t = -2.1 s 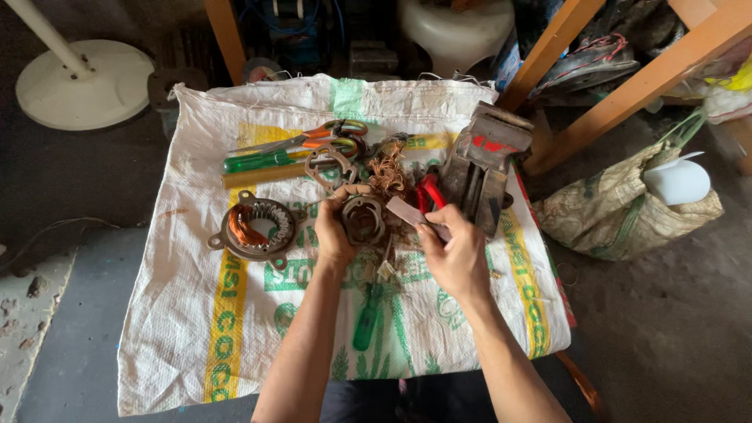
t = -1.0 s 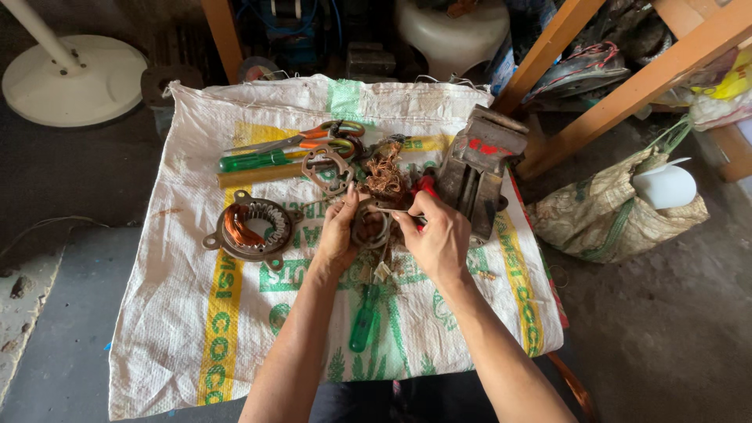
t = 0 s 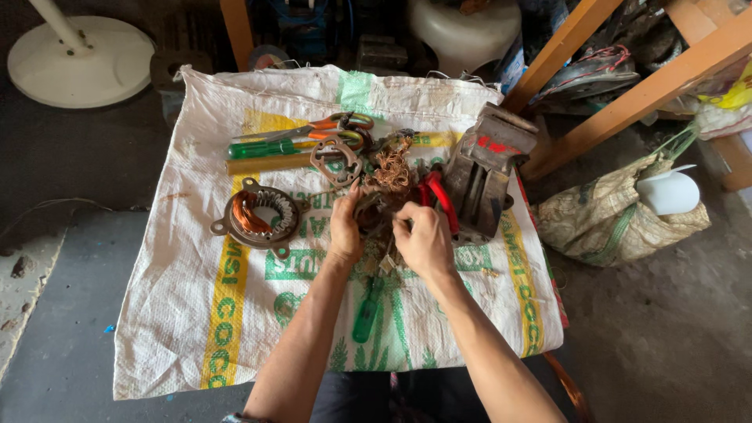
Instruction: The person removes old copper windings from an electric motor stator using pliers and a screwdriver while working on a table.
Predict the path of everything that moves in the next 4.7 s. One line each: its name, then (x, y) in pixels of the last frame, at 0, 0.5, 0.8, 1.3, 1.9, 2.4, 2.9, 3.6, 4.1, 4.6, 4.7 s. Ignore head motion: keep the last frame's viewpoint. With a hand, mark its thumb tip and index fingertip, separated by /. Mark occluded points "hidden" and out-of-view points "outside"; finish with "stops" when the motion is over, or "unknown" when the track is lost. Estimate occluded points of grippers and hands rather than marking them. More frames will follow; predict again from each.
green-handled flat blade knife: (402, 222) (403, 223) (411, 229) (411, 237) (399, 224) hidden hidden hidden (411, 234) stops
left hand: (351, 189)/(372, 186) (356, 197)/(364, 186) (366, 197)/(372, 187) (366, 197)/(371, 190) (351, 193)/(369, 194) (343, 190)/(368, 188) (352, 191)/(376, 193) (352, 193)/(373, 192) (339, 192)/(370, 193) (346, 189)/(379, 194) (346, 188)/(382, 195)
right hand: (397, 219)/(397, 215) (400, 220)/(401, 221) (403, 230)/(405, 230) (400, 236)/(402, 225) (395, 224)/(400, 217) (393, 225)/(396, 222) (400, 227)/(399, 226) (399, 226)/(399, 225) (402, 229)/(403, 229) (397, 224)/(400, 222) (400, 224)/(399, 220)

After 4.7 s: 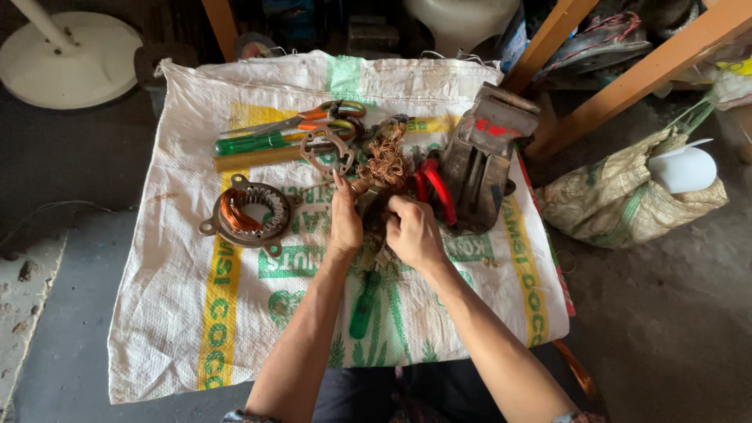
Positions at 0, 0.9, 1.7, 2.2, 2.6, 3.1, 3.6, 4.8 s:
small round metal motor stator: (375, 210) (367, 208) (372, 224) (372, 200) (364, 197) (362, 199) (365, 202) (367, 205)
green-handled flat blade knife: (406, 223) (406, 223) (373, 189) (402, 185) (410, 213) (395, 214) stops
left hand: (336, 179)/(376, 183) (327, 177)/(367, 176) (333, 167)/(386, 181) (346, 178)/(387, 175) (342, 180)/(365, 172) (339, 177)/(375, 176) (348, 180)/(373, 178) (352, 186)/(378, 184)
right hand: (395, 214)/(393, 210) (409, 226)/(411, 225) (383, 217)/(374, 191) (395, 197)/(395, 182) (417, 219)/(417, 207) (400, 219)/(406, 212) (394, 212)/(402, 218) (395, 212)/(398, 214)

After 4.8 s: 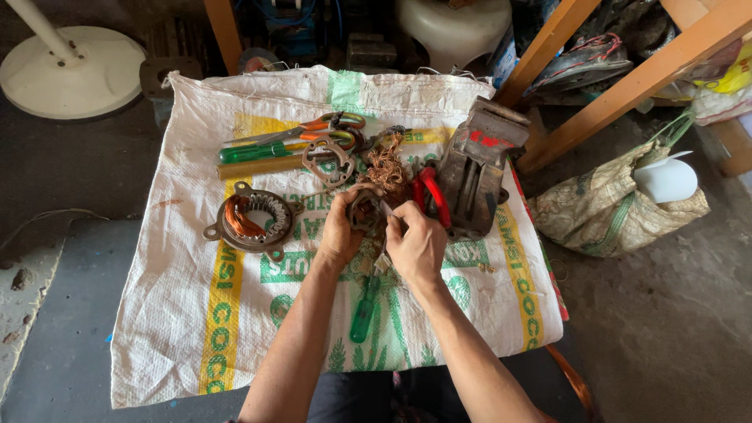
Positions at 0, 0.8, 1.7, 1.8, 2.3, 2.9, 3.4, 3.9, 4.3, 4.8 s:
green-handled flat blade knife: (394, 219) (401, 220) (394, 214) (404, 215) (394, 211) (403, 214) (426, 223) (408, 205) (375, 208) (379, 191)
left hand: (352, 193)/(377, 191) (356, 194)/(381, 191) (350, 191)/(332, 159) (345, 189)/(329, 158) (352, 193)/(340, 159) (354, 191)/(342, 159) (345, 189)/(356, 176) (319, 179)/(381, 190) (345, 185)/(376, 191) (339, 193)/(360, 188)
right hand: (393, 218)/(396, 220) (393, 224)/(402, 221) (391, 208)/(396, 221) (398, 208)/(403, 221) (385, 204)/(394, 213) (399, 211)/(404, 222) (438, 229)/(438, 238) (416, 214)/(413, 201) (388, 215)/(392, 211) (383, 208)/(384, 192)

